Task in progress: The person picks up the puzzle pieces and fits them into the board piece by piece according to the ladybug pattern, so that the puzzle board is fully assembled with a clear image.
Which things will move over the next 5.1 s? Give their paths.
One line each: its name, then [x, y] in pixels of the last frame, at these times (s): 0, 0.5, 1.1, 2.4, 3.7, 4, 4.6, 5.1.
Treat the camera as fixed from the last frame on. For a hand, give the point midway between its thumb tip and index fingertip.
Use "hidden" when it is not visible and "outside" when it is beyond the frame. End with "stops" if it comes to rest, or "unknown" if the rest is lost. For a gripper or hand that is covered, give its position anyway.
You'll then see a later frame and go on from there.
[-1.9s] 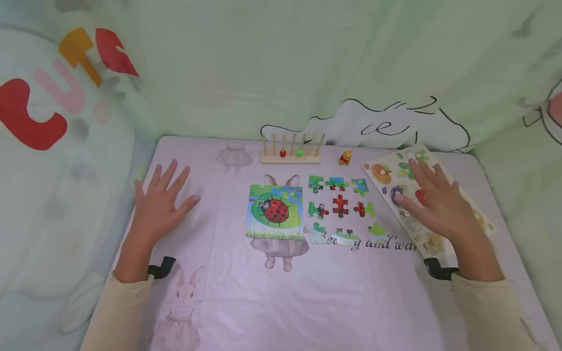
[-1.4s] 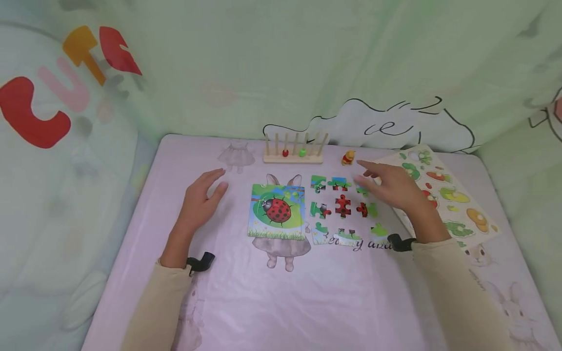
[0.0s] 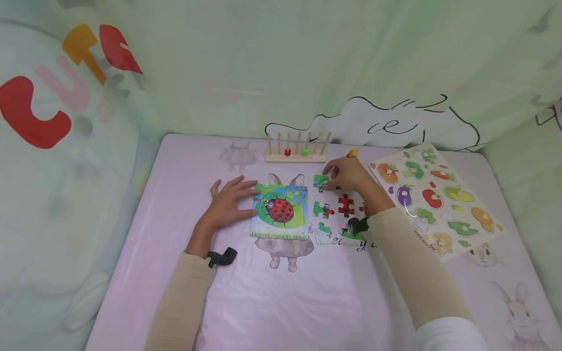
green corner puzzle piece: [321, 181] [320, 181] [322, 180] [295, 185] [265, 191] stops
right hand: [337, 180] [337, 180] [339, 178] [311, 181] [286, 189] stops

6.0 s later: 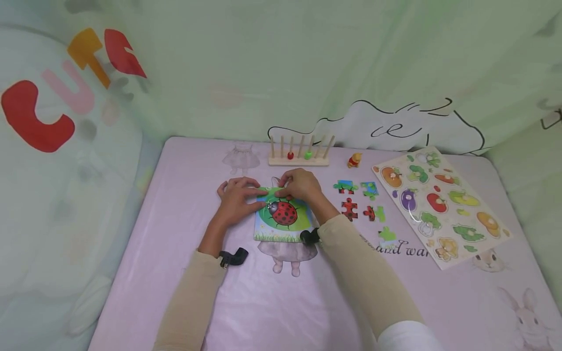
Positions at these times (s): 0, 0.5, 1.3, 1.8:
right hand: [292, 191] [292, 191] [292, 191] [315, 184]

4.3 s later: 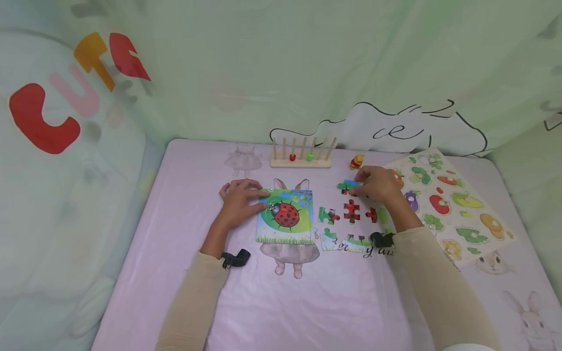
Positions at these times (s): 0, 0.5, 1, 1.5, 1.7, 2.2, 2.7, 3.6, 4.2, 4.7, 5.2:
blue, green and red edge puzzle piece: [349, 186] [347, 186] [337, 188] [320, 188] [315, 188] [300, 194] [289, 196] stops
left hand: [281, 199] [281, 199] [281, 199] [281, 199] [281, 199] [281, 199] [281, 199] [281, 199] [281, 199] [285, 192] [289, 191]
right hand: [366, 186] [367, 184] [355, 186] [339, 185] [334, 185] [322, 188] [311, 194] stops

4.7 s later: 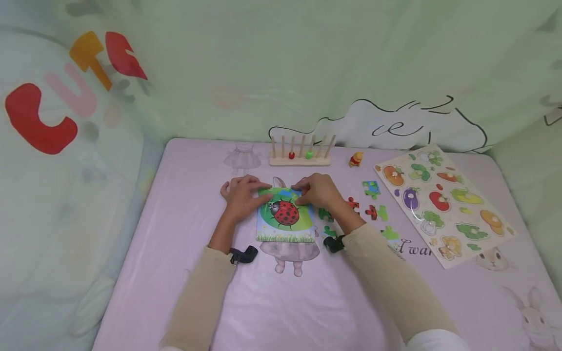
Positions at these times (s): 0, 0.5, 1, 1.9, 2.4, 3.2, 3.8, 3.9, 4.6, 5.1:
left hand: [284, 190] [288, 189] [292, 195] [292, 198] stops
right hand: [307, 194] [306, 193] [307, 193] [307, 192] [307, 193] [307, 193] [308, 192] [309, 192] [352, 181] [374, 184]

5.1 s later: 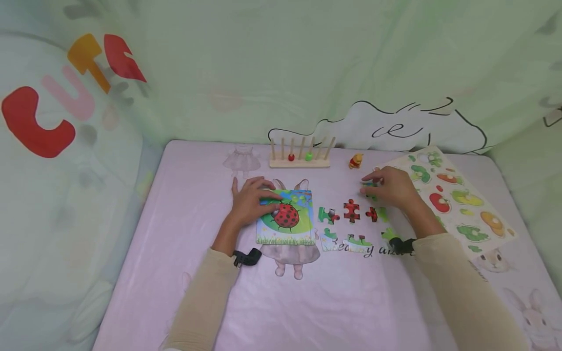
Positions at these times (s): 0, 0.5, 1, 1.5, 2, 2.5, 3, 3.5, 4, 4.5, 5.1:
blue and green corner puzzle piece: [370, 186] [371, 188] [371, 189] [372, 189] [375, 188] [361, 190] [341, 191] [323, 194] [311, 197] [303, 199] [300, 199]
right hand: [374, 186] [384, 189] [384, 189] [384, 189] [388, 186] [375, 183] [358, 186] [341, 188] [330, 190] [322, 193] [318, 196]

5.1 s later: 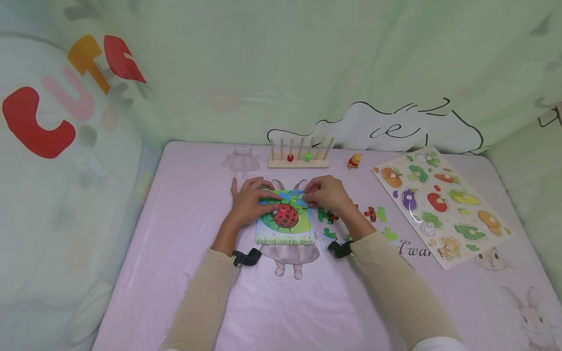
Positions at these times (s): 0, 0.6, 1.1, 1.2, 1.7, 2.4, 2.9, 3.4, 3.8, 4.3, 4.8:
left hand: [293, 202] [293, 202] [304, 200] [307, 200] [309, 200] [309, 200] [309, 201] [297, 203] [280, 208] [274, 213] [274, 213]

